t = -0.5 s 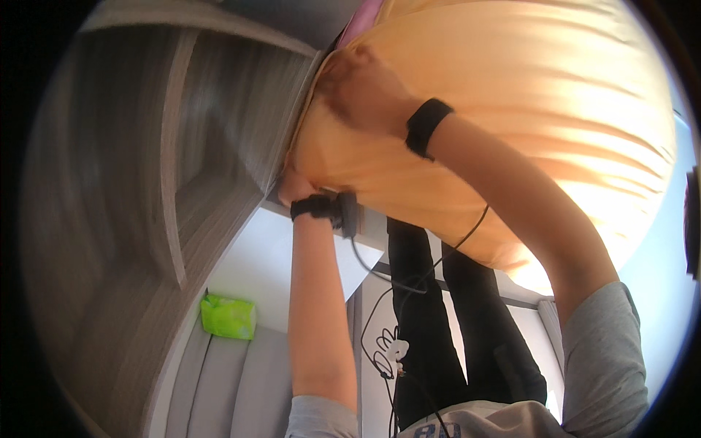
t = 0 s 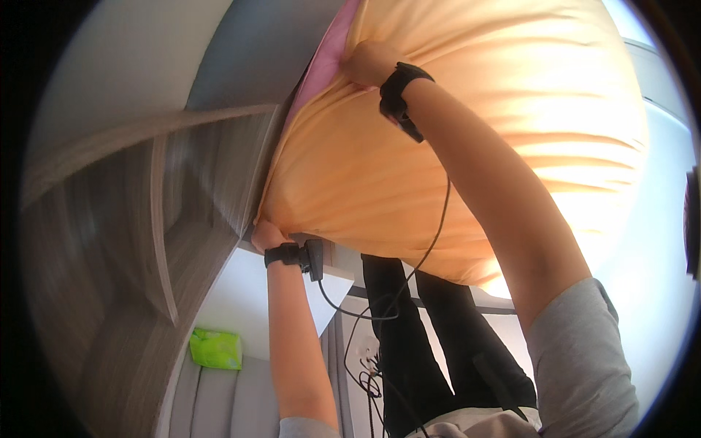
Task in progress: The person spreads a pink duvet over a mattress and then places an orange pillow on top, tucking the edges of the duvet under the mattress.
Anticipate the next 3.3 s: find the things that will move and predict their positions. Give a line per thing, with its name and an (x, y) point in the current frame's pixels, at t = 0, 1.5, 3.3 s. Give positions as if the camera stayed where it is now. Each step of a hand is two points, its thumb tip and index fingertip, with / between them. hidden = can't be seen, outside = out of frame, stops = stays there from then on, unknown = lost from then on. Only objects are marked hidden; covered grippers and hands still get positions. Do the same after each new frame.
orange bed sheet: (466, 120) (469, 134) (574, 251)
left hand: (260, 217)/(266, 212) (349, 172)/(344, 175) (549, 266)/(546, 265)
right hand: (330, 63)/(352, 78) (424, 134)/(419, 130) (584, 295)/(581, 297)

